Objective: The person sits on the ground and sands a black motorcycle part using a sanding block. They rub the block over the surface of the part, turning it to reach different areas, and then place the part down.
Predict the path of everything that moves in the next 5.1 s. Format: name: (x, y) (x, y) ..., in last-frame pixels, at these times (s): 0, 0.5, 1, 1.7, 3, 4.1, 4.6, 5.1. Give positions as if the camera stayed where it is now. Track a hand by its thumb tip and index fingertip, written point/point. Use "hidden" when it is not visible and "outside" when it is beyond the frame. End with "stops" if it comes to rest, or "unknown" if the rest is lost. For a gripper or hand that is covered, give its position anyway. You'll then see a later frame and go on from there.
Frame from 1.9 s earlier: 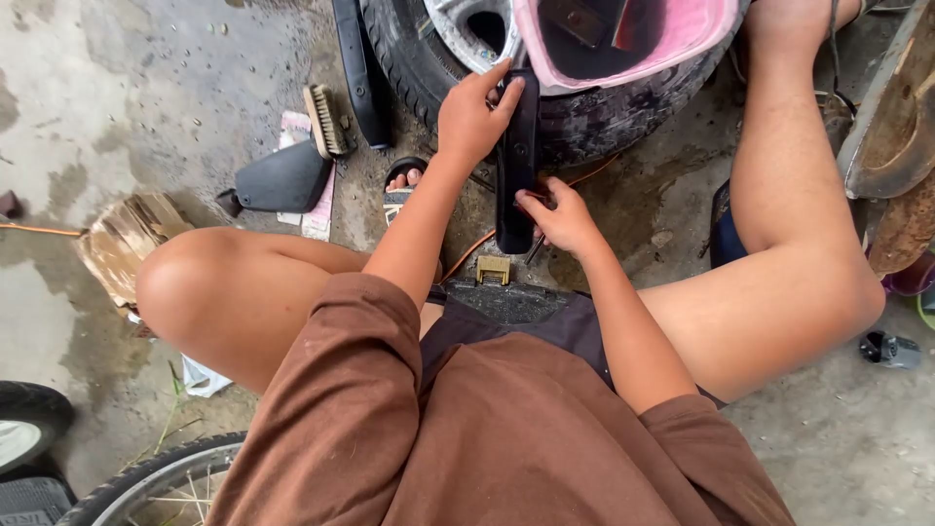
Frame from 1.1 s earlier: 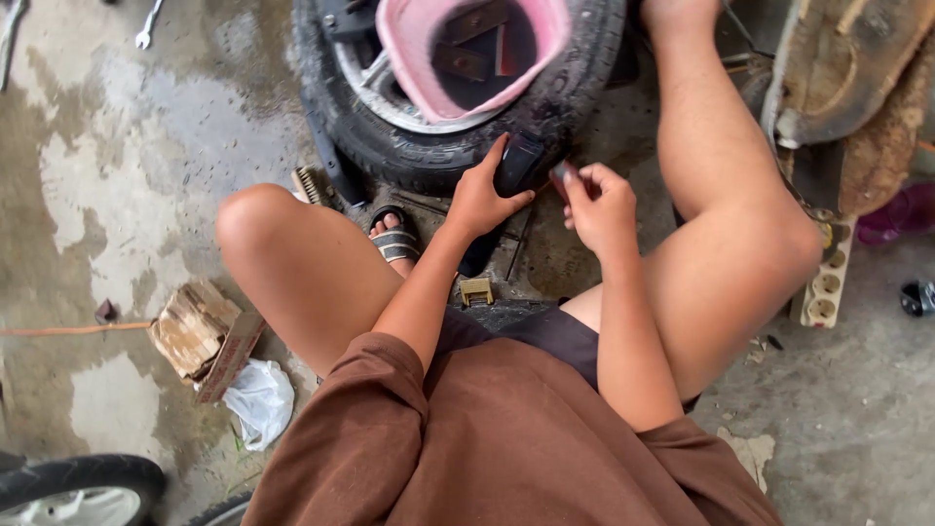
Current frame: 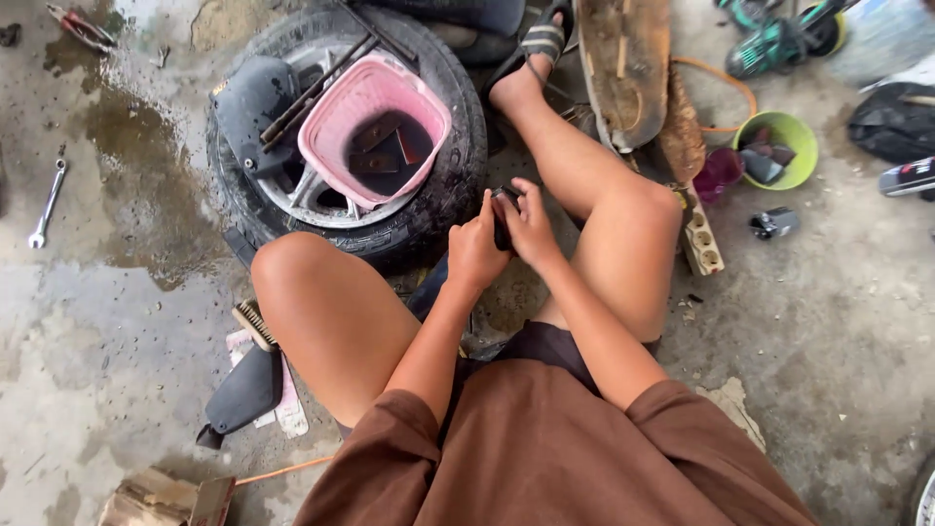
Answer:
long glossy black motorcycle cover: (501, 222) (486, 233) (453, 184) (240, 80) (216, 71) (224, 81) stops
dark red sanding block: hidden hidden hidden hidden (195, 33) hidden (248, 82) (263, 77)
left hand: (506, 245)/(489, 188) (502, 247)/(467, 190) (486, 203)/(416, 118) (286, 108)/(189, 5) (259, 105)/(175, 37) (257, 107)/(175, 37) (258, 100)/(179, 36) (260, 100)/(185, 34)
right hand: (506, 196)/(514, 182) (474, 190)/(481, 159) (435, 143)/(398, 111) (222, 5)/outside outside (178, 51)/outside (195, 61)/(184, 9) (211, 58)/outside

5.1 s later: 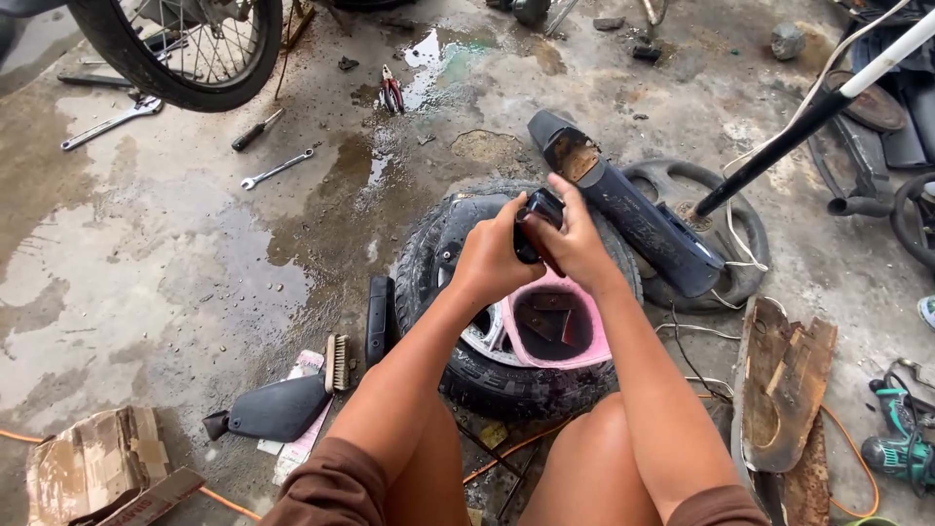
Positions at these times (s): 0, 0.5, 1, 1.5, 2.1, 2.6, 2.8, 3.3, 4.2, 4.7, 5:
long glossy black motorcycle cover: (527, 237) (525, 236) (532, 241) (527, 241) (535, 241) (545, 242) (529, 239) (548, 240) (523, 246) (528, 213) (546, 218)
dark red sanding block: (544, 245) (543, 243) (552, 249) (548, 254) (560, 235) (611, 211) (645, 220) (570, 237) (551, 204) (560, 223) hidden
left hand: (538, 264)/(523, 196) (538, 265)/(518, 198) (543, 267)/(529, 199) (545, 270)/(526, 198) (552, 273)/(536, 198) (550, 282)/(549, 208) (540, 273)/(539, 206) (558, 274)/(551, 205) (529, 284)/(516, 238) (532, 253)/(512, 217) (550, 267)/(531, 238)
right hand: (527, 219)/(554, 172) (542, 211)/(565, 177) (531, 218)/(546, 177) (530, 217)/(535, 184) (561, 194)/(544, 191) (622, 173)/(594, 166) (659, 184)/(636, 182) (577, 197)/(594, 219) (542, 211)/(557, 230) (551, 235)/(559, 201) (537, 216)/(555, 185)

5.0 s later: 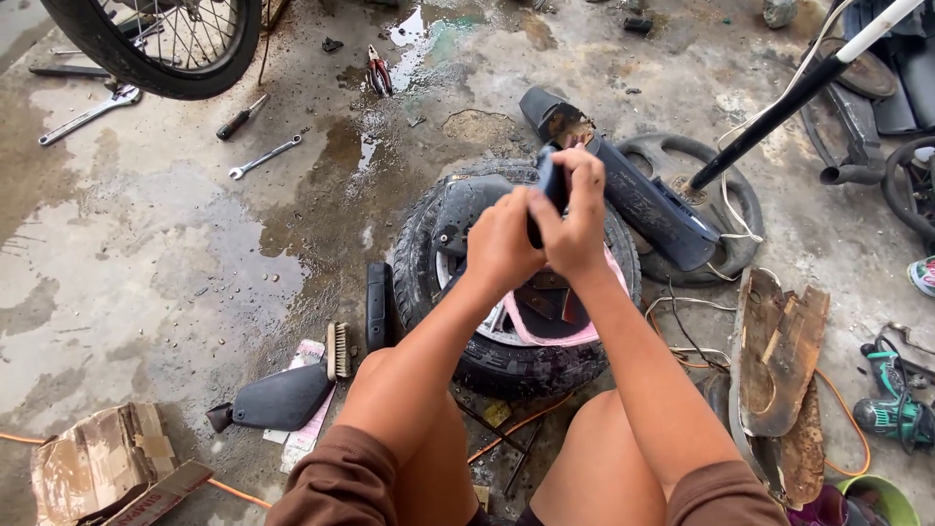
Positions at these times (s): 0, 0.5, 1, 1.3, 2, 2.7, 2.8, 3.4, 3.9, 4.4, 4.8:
long glossy black motorcycle cover: (545, 193) (526, 198) (534, 205) (533, 200) (553, 202) (541, 194) (544, 206) (544, 194) (550, 201) (547, 211) (551, 225)
left hand: (550, 242)/(530, 213) (525, 229)/(509, 207) (536, 243)/(521, 216) (538, 240)/(518, 220) (561, 252)/(534, 229) (554, 246)/(525, 226) (558, 252)/(527, 224) (551, 233)/(523, 215) (556, 242)/(531, 227) (566, 249)/(538, 232) (567, 264)/(537, 239)
right hand: (536, 190)/(554, 158) (501, 231)/(529, 162) (511, 246)/(534, 169) (519, 232)/(542, 161) (541, 210)/(574, 151) (537, 208)/(568, 152) (548, 206)/(577, 150) (536, 223)/(580, 165) (528, 211)/(562, 160) (555, 200)/(569, 161) (568, 198)/(581, 156)

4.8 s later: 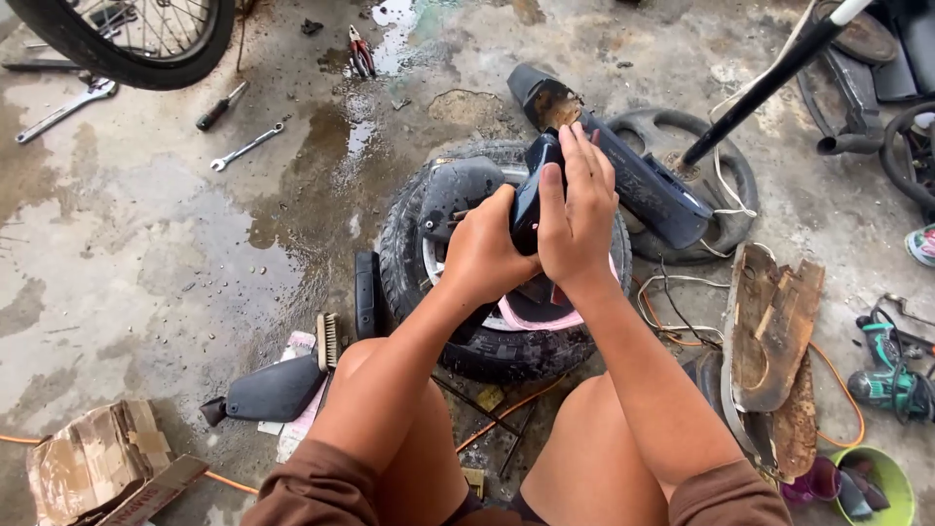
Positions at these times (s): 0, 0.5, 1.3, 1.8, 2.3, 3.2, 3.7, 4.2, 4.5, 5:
long glossy black motorcycle cover: (527, 205) (513, 191) (514, 193) (518, 194) (525, 199) (524, 193) (526, 194) (529, 197) (527, 190) (529, 199)
dark red sanding block: (593, 140) (571, 145) (573, 148) (578, 151) (585, 148) (586, 133) (586, 141) (591, 147) (583, 150) (590, 146)
left hand: (545, 244)/(514, 220) (535, 226)/(498, 209) (536, 229)/(504, 212) (540, 231)/(507, 212) (547, 234)/(516, 213) (547, 236)/(516, 215) (547, 234)/(518, 215) (546, 242)/(518, 219) (538, 236)/(512, 219) (545, 245)/(518, 217)
right hand: (541, 175)/(555, 130) (511, 188)/(529, 140) (513, 196)/(531, 145) (514, 200)/(536, 149) (524, 195)/(542, 144) (532, 173)/(551, 123) (525, 190)/(547, 137) (537, 192)/(550, 142) (516, 206)/(540, 150) (538, 192)/(553, 144)

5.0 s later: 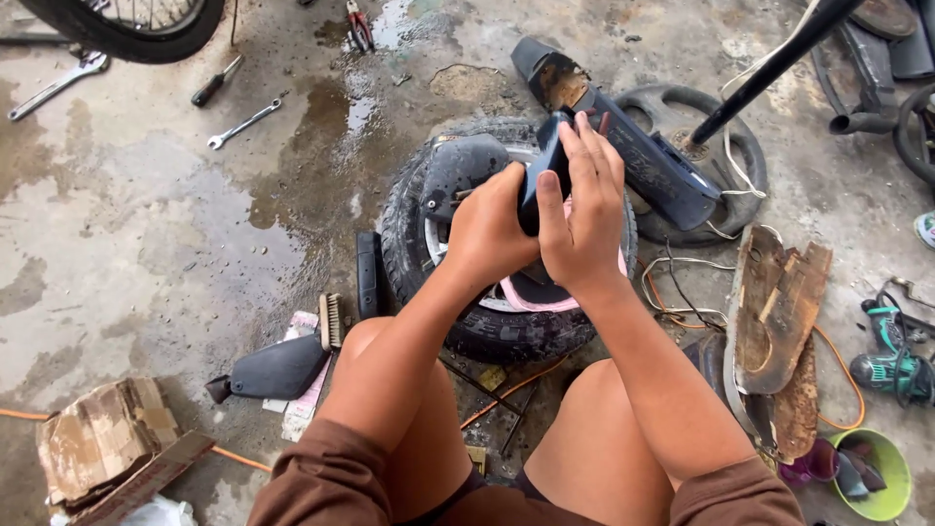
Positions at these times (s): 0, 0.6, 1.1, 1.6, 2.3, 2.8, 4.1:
dark red sanding block: (602, 126) (607, 126) (601, 130) (595, 172) (651, 144) (588, 134) (581, 130)
left hand: (552, 229)/(524, 201) (557, 225)/(532, 200) (554, 228)/(526, 201) (541, 209)/(515, 178) (555, 223)/(536, 186) (558, 206)/(527, 173) (549, 219)/(518, 207)
right hand: (547, 173)/(562, 124) (558, 161)/(570, 118) (547, 167)/(562, 124) (554, 177)/(592, 124) (652, 156)/(677, 124) (571, 174)/(609, 116) (546, 202)/(565, 128)

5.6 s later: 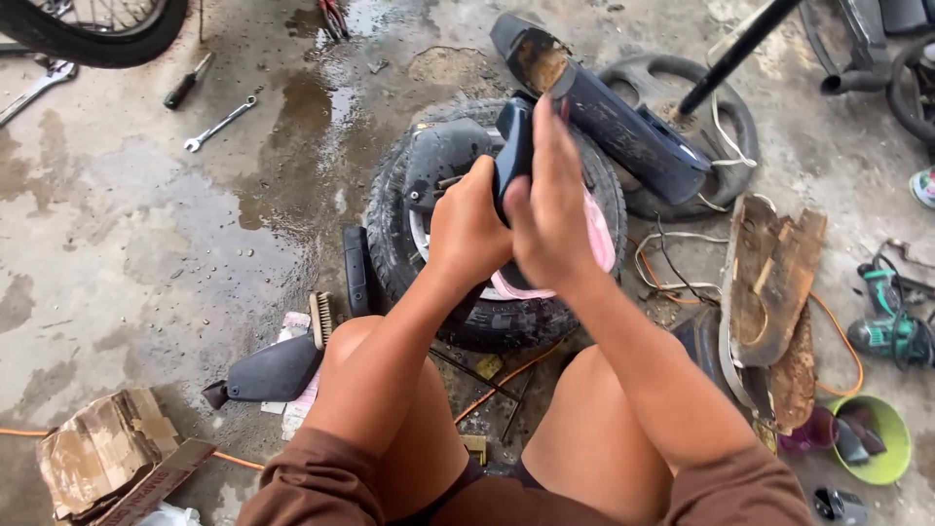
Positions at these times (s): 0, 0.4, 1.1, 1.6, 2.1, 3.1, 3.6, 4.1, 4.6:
long glossy black motorcycle cover: (510, 172) (517, 186) (518, 171) (523, 182) (513, 185) (496, 218) (512, 230) (526, 234) (517, 242)
dark red sanding block: (564, 111) (551, 122) (603, 105) (627, 114) (613, 118) (501, 136) (523, 146) (604, 126) (549, 118)
left hand: (528, 208)/(491, 201) (540, 229)/(497, 211) (534, 221)/(513, 179) (538, 235)/(519, 189) (527, 222)/(507, 140) (525, 214)/(504, 126) (533, 237)/(519, 149) (541, 263)/(541, 161) (538, 255)/(530, 156)
right hand: (516, 187)/(542, 102) (533, 138)/(570, 71) (598, 127)/(633, 69) (617, 155)/(676, 95) (607, 154)/(656, 98) (520, 198)/(501, 161) (556, 193)/(535, 161) (635, 166)/(664, 105) (595, 172)/(573, 146)

